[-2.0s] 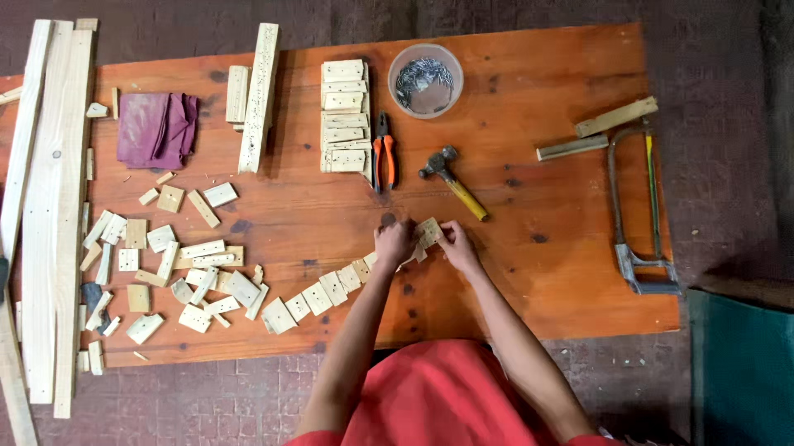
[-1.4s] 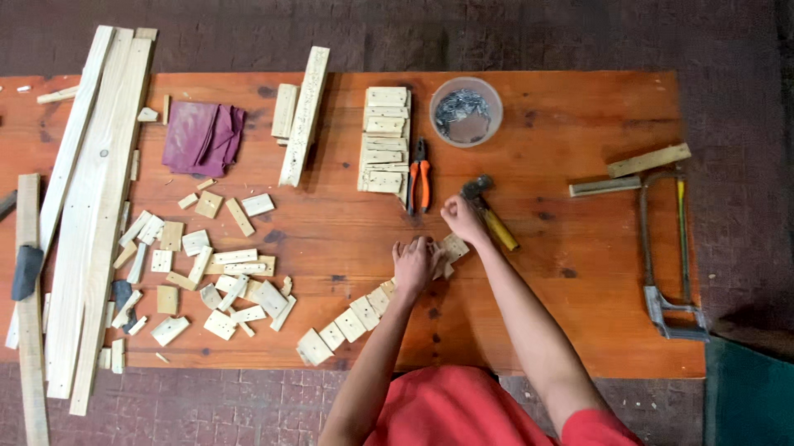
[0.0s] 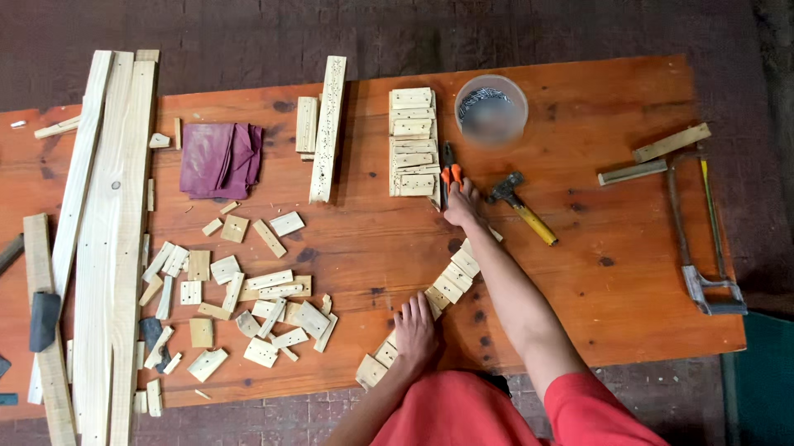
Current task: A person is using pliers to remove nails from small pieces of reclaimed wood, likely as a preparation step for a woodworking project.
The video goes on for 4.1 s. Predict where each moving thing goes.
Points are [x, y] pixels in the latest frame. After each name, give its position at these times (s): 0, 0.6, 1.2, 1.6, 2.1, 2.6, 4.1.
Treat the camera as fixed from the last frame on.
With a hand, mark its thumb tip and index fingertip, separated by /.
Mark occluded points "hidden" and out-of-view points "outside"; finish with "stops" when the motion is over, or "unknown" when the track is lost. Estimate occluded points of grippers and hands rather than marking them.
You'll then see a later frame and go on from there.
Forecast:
orange-handled pliers: [452, 175] [468, 190] [479, 240] [443, 299] [395, 310] stops
long strip of joined wooden blocks: [434, 300] [454, 275] [465, 263] stops
left hand: [437, 325]/[419, 292] [443, 289]/[445, 263] [454, 286]/[453, 248] [395, 304]/[369, 273] [382, 308]/[371, 273] [380, 307]/[370, 274] [379, 299]/[372, 270]
right hand: [451, 212]/[455, 189] [455, 209]/[467, 199] [474, 256]/[482, 260] [442, 323]/[445, 302] [401, 333]/[405, 314] [397, 335]/[402, 315] [388, 330]/[398, 316]

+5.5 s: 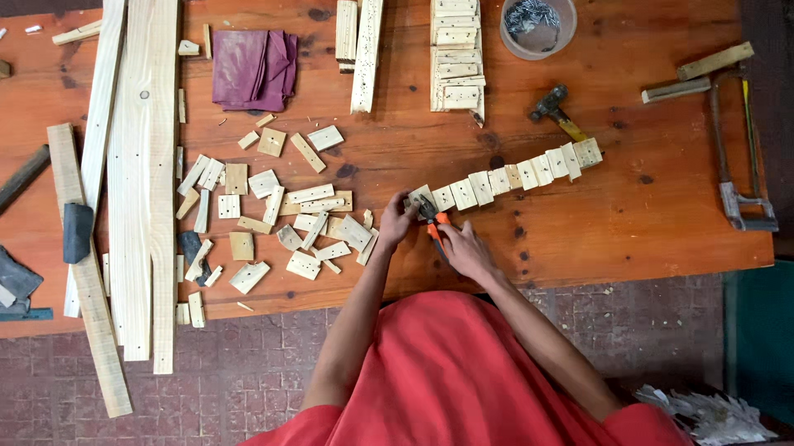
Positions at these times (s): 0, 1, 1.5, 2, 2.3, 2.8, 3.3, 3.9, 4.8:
right hand: [445, 241]/[439, 228] [423, 262]/[435, 236] [431, 256]/[440, 234] [436, 256]/[437, 231] [432, 255]/[437, 227] [438, 255]/[439, 224] [444, 252]/[441, 223] [449, 250]/[449, 227] [452, 252]/[463, 230]

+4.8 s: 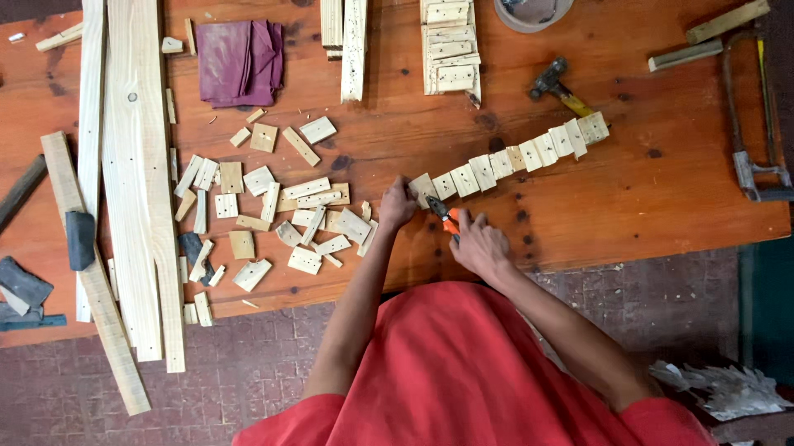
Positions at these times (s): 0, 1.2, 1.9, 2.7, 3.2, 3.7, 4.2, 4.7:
orange-handled pliers: [450, 221] [446, 210] [443, 209] [442, 206] [442, 208] [442, 208] [444, 216] [456, 177]
left hand: [413, 190]/[411, 184] [422, 201]/[420, 175] [416, 187]/[420, 177] [419, 185]/[420, 175] [422, 187]/[423, 174] [423, 188]/[423, 176] [429, 192]/[426, 182] [431, 221]/[419, 196]
right hand: [454, 242]/[464, 218] [448, 234]/[453, 219] [441, 233]/[446, 215] [443, 231]/[447, 211] [443, 235]/[447, 214] [446, 244]/[451, 220] [449, 250]/[450, 224] [454, 203]/[461, 187]

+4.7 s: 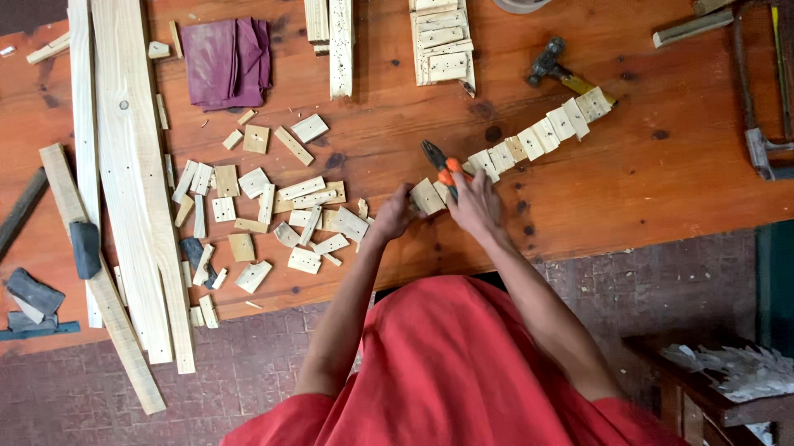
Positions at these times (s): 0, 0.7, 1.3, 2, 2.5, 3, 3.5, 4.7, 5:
orange-handled pliers: [449, 171] [445, 167] [444, 166] [444, 167] [446, 200] [447, 210] stops
left hand: [427, 216]/[414, 191] [420, 216]/[414, 192] [422, 218]/[413, 194] [434, 210]/[425, 176] [438, 209]/[424, 179] [422, 193]/[418, 196] [422, 194]/[417, 191] [424, 198]/[421, 174] [426, 202]/[427, 187]
right hand: [448, 197]/[455, 181] [444, 190]/[451, 173] [445, 190]/[451, 172] [445, 191]/[450, 172] [447, 225]/[452, 206] [448, 232]/[453, 217] [454, 233]/[455, 217] stops

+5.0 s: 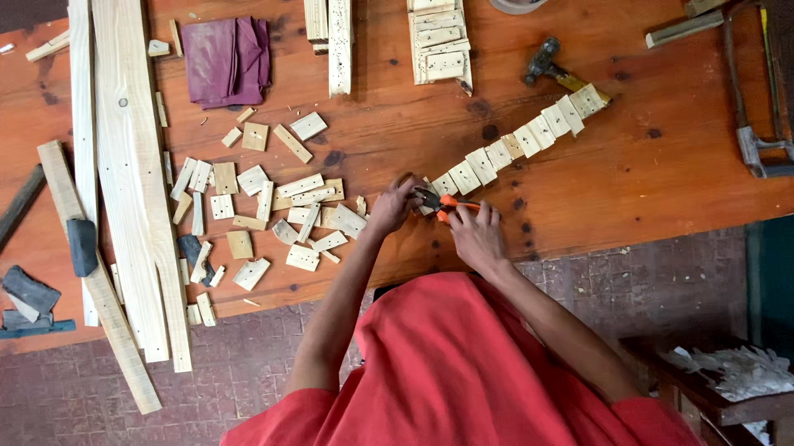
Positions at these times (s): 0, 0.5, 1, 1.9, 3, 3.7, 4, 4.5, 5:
orange-handled pliers: [448, 208] [448, 208] [446, 209] [446, 208] [446, 209] [449, 205] [444, 215] [437, 220] [432, 233]
left hand: [423, 199]/[425, 184] [423, 200]/[423, 187] [424, 201]/[424, 186] [419, 196]/[426, 182] [430, 214]/[419, 182] [425, 202]/[418, 188] [422, 204]/[414, 181] [417, 203]/[417, 186] [429, 239]/[423, 248]
right hand: [453, 230]/[454, 217] [454, 229]/[452, 215] [453, 231]/[462, 196] [450, 231]/[459, 197] [452, 229]/[461, 202] [453, 234]/[464, 200] [451, 222]/[456, 216] [435, 235]/[455, 223] [435, 237]/[444, 242]

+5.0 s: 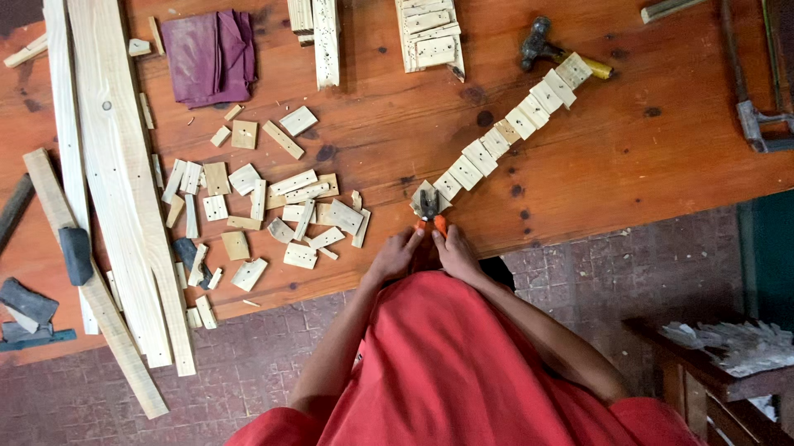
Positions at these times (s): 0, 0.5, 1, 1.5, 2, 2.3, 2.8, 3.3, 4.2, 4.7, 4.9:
long strip of joined wooden blocks: [500, 138] [502, 137] [502, 139] [504, 144] [506, 145] [506, 148] [507, 147] [506, 145] [504, 145] [508, 147] [507, 153]
left hand: [427, 231]/[422, 240] [416, 217]/[414, 230] [410, 217]/[403, 226] [414, 215]/[408, 219] [421, 215]/[413, 225] [424, 261]/[416, 226] [421, 224]/[413, 232] [419, 225]/[409, 236] [412, 226]/[404, 226] [418, 224]/[410, 232] [422, 226]/[414, 233]
right hand: [434, 229]/[444, 233] [435, 221]/[437, 223] [427, 221]/[424, 237] [426, 219]/[421, 232] [424, 225]/[420, 241] [426, 224]/[428, 227] [419, 219]/[423, 223] [434, 228]/[429, 244] [431, 227]/[431, 230] [427, 223]/[426, 226] [425, 226]/[422, 236]

